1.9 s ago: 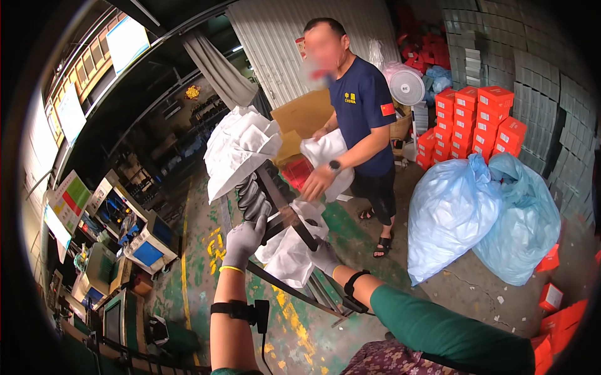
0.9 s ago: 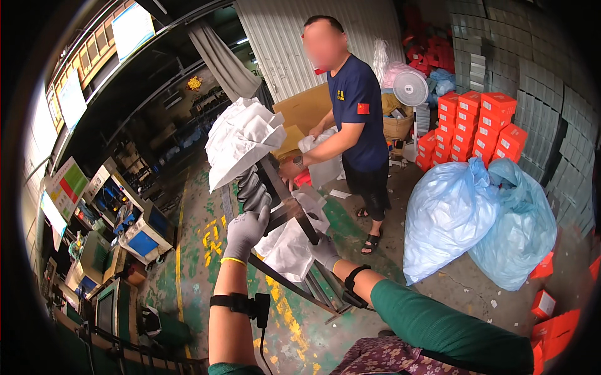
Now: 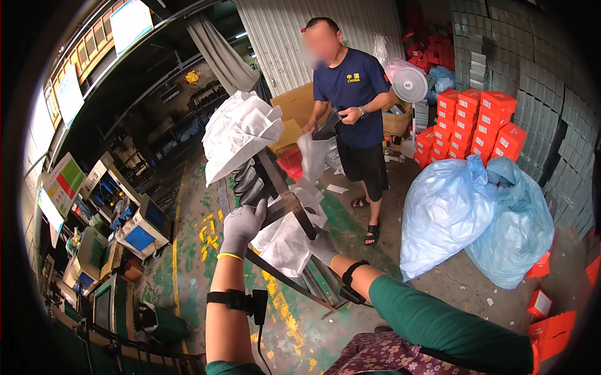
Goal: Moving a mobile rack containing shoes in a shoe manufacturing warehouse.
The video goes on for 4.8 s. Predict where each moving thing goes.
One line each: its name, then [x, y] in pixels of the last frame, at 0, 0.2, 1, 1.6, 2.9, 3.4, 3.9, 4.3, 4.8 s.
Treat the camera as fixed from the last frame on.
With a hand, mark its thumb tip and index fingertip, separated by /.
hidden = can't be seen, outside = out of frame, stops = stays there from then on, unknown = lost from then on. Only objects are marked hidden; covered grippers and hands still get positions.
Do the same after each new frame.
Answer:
metal shoe rack with white bags: [277, 190] [279, 189] [280, 185] [281, 188] [272, 184] [270, 186] [269, 185] [268, 185] [264, 188]

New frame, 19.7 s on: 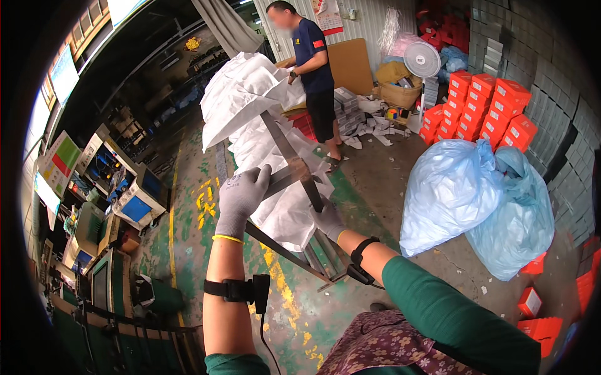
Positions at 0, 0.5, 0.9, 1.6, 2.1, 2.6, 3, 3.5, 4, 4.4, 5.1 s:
metal shoe rack with white bags: [274, 153] [274, 148] [266, 158] [268, 154] [278, 146] [278, 143] [277, 144] [280, 142] stops
left hand: [267, 169]/[261, 182] [269, 165]/[262, 178] [273, 169]/[268, 182] [262, 174]/[258, 183] [259, 177]/[255, 192] [252, 175]/[245, 196] [253, 177]/[246, 195] [253, 177]/[247, 198] [252, 175]/[245, 195] [247, 175]/[239, 197] [247, 177]/[240, 199]
right hand: [307, 209]/[314, 196] [313, 203]/[316, 197] [319, 205]/[321, 199] [304, 213]/[307, 209] [307, 217]/[308, 211] [301, 216]/[305, 209] stops

